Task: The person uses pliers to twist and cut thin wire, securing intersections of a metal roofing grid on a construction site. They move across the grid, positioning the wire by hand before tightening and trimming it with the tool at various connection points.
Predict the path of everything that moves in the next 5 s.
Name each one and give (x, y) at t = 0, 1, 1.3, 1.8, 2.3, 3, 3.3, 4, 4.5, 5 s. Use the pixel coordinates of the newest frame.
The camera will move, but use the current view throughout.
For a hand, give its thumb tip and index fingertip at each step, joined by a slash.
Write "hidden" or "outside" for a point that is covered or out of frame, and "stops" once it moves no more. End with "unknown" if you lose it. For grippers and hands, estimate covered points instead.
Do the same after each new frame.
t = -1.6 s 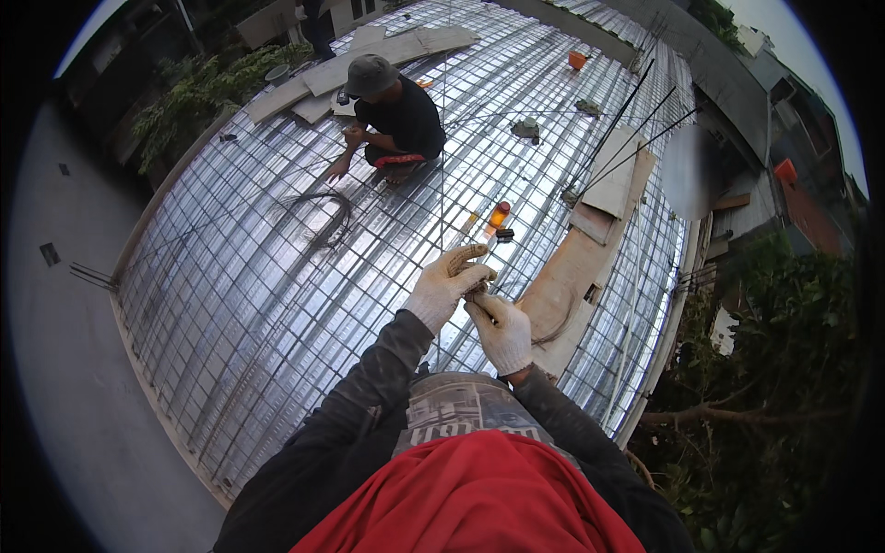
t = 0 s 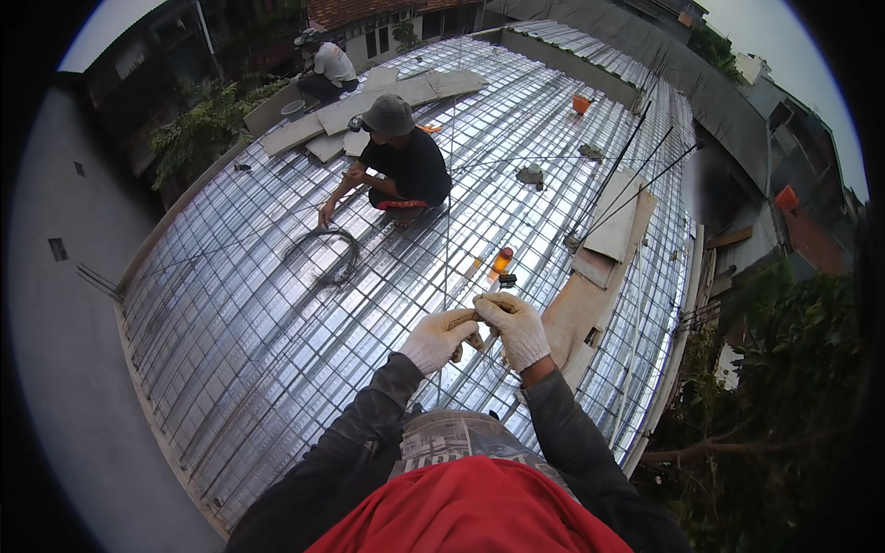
thin tie wire: (477, 310) (467, 314) (463, 322) (466, 306) (428, 339) (381, 364) (411, 321) (442, 350) (418, 320) (419, 311)
left hand: (474, 326)/(483, 323) (462, 314)/(461, 316) (452, 310)/(451, 310) (448, 303)/(447, 300) (404, 304)/(409, 304) (341, 310)/(350, 311) (347, 327)/(344, 338) (420, 362)/(421, 359) (393, 328)/(392, 318) (405, 321)/(409, 321)
right hand: (481, 304)/(477, 302) (468, 318)/(463, 328) (478, 320)/(470, 332) (484, 304)/(482, 298) (454, 372)/(444, 357) (408, 389)/(402, 384) (477, 320)/(480, 314) (461, 344)/(467, 343) (446, 335)/(442, 331) (436, 311)/(435, 305)

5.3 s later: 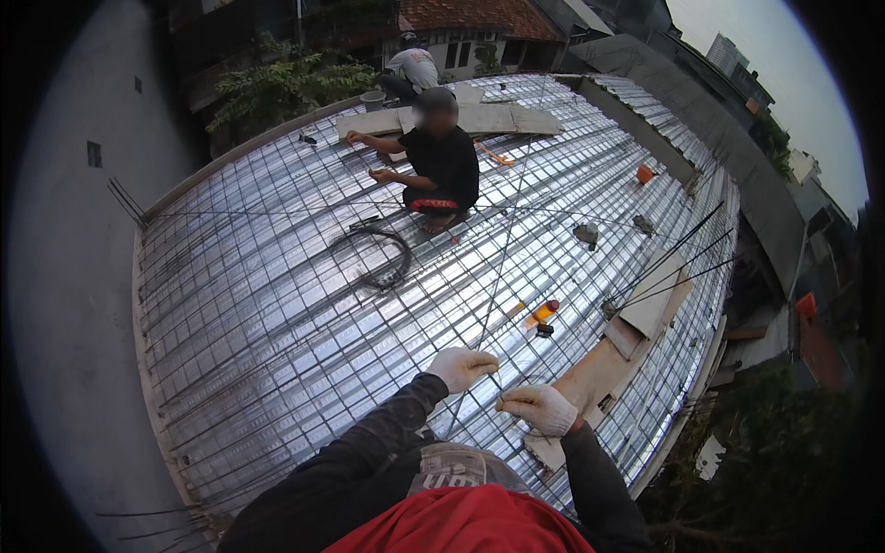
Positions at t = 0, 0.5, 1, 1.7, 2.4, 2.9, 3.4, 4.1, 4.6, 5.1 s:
black pliers with yellow-banded handles: hidden hidden hidden hidden (533, 161) (486, 244) (436, 328) (391, 356) (361, 374) (363, 372)
thin tie wire: (498, 387) (503, 396) (405, 369) (407, 287) (524, 247) (549, 241) (475, 199) hidden hidden hidden
left hand: (495, 371)/(494, 366) (492, 392)/(491, 388) (407, 366)/(399, 365) (406, 275)/(407, 283) (533, 244)/(526, 251) (558, 242)/(552, 247) (482, 197)/(481, 200) (394, 222)/(392, 222) (367, 210)/(366, 209) (391, 179)/(386, 178)
right hand: (512, 398)/(507, 394) (514, 403)/(515, 402) (495, 377)/(503, 366) (427, 248)/(401, 241) (511, 165)/(506, 155) (506, 153)/(507, 159) (413, 304)/(415, 317) (312, 334)/(314, 342) (313, 333)/(317, 342) (328, 344)/(329, 350)

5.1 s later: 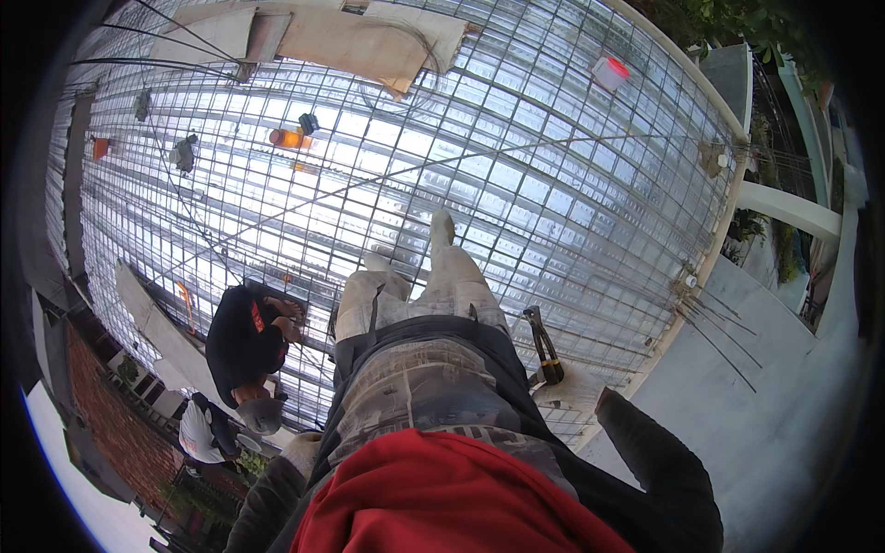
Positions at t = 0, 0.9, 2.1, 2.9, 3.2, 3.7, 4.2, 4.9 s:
black pliers with yellow-banded handles: (543, 347) (498, 275) (511, 186) stops
thin tie wire: hidden (381, 204) (432, 204) (454, 194) (549, 173) (563, 183) stops
left hand: (336, 452)/(337, 449) (365, 203)/(381, 209) (431, 211)/(430, 213) (418, 191)/(415, 177) (437, 185)/(439, 168) (447, 185)/(440, 162) (447, 185)/(437, 165) (459, 165)/(456, 160)
right hand: (537, 391)/(539, 382) (489, 290)/(499, 300) (436, 212)/(433, 201) (462, 200)/(458, 196) (549, 176)/(551, 173) (557, 184)/(560, 185) stops

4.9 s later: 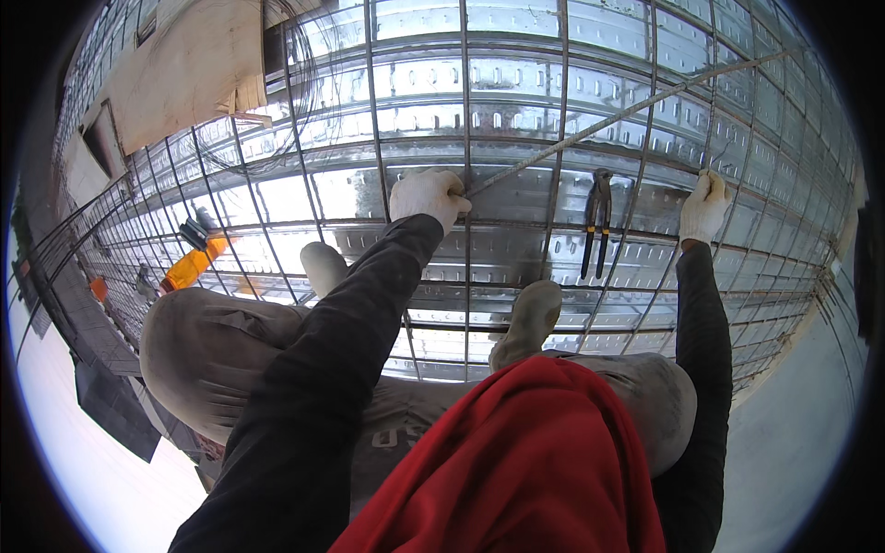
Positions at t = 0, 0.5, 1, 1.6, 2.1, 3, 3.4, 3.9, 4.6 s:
black pliers with yellow-banded handles: (597, 223) (597, 223) (597, 223) (597, 223) (597, 223) (597, 223) (597, 223) (597, 223) (538, 199)
thin tie wire: (708, 169) (505, 196) (481, 188) (477, 195) (475, 189) (470, 190) (475, 190) (490, 199) (486, 186)
left hand: (466, 204)/(455, 189) (452, 162)/(448, 156) (447, 184)/(451, 173) (444, 186)/(433, 160) (457, 185)/(457, 179) (469, 198)/(473, 188) (474, 186)/(469, 181) (465, 200)/(469, 190) (496, 207)/(508, 211)
right hand: (704, 174)/(705, 168) (557, 225)/(555, 217) (515, 199)/(512, 195) (511, 198)/(510, 195) (502, 198)/(499, 195) (477, 200)/(484, 194) (475, 208)/(485, 206) (588, 240)/(618, 211) (585, 217)/(566, 191)

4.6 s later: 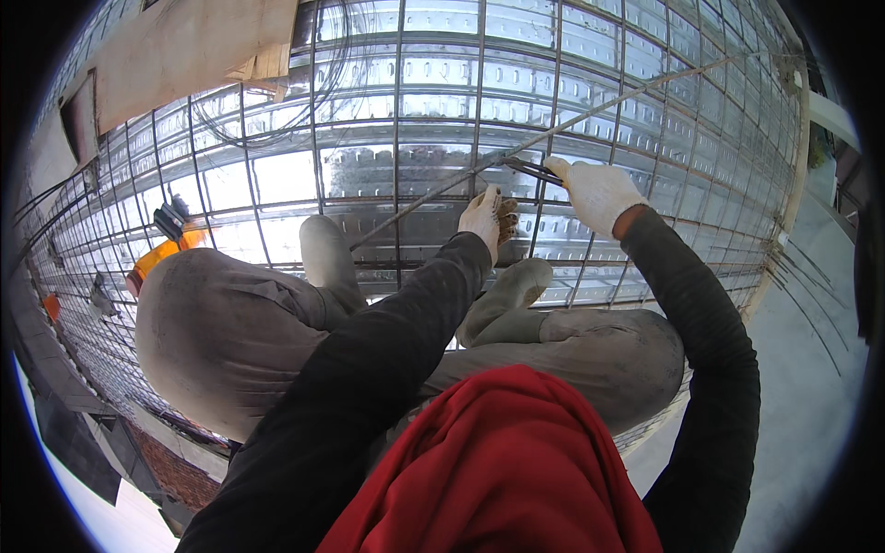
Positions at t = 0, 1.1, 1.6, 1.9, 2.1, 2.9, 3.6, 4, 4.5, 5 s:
black pliers with yellow-banded handles: (539, 173) (532, 159) (535, 167) (535, 168) (550, 170) (520, 192) (533, 189) (536, 172) (535, 191) (537, 199)
thin tie wire: (491, 165) (478, 174) (473, 173) (482, 175) (480, 174) (473, 172) (476, 175) stops
left hand: (494, 187)/(501, 193) (529, 199)/(537, 192) (522, 211)/(537, 204) (478, 181)/(488, 185) (489, 175)/(483, 183) (507, 172)/(517, 182) (506, 163)/(520, 175) (505, 152)/(527, 160) (500, 157)/(517, 169) (513, 162)/(530, 169)
right hand: (578, 186)/(559, 168) (531, 186)/(509, 149) (518, 206)/(508, 169) (521, 202)/(512, 173) (516, 204)/(514, 170) (527, 215)/(539, 206) (555, 212)/(559, 193) (573, 174)/(573, 170) (557, 212)/(564, 197) (558, 214)/(566, 212)

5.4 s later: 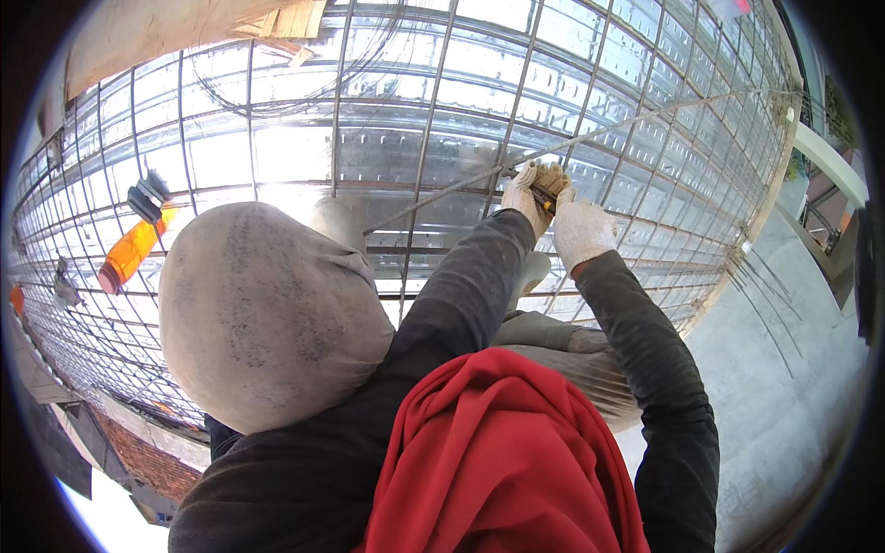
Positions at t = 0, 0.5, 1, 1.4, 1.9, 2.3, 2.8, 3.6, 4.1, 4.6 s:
black pliers with yellow-banded handles: (543, 199) (554, 196) (544, 197) (552, 218) (545, 214) (550, 213) (587, 238) hidden hidden hidden
left hand: (529, 161)/(542, 169) (522, 150)/(538, 171) (516, 194)/(538, 218) (536, 175)/(553, 193) (523, 172)/(538, 189) (535, 167)/(541, 186) (589, 285)/(554, 251) unknown
right hand: (561, 220)/(570, 206) (571, 223)/(579, 211) (573, 215)/(577, 218) (553, 255)/(563, 243) (551, 260)/(563, 260) (556, 248)/(558, 251) (611, 279)/(610, 271) unknown

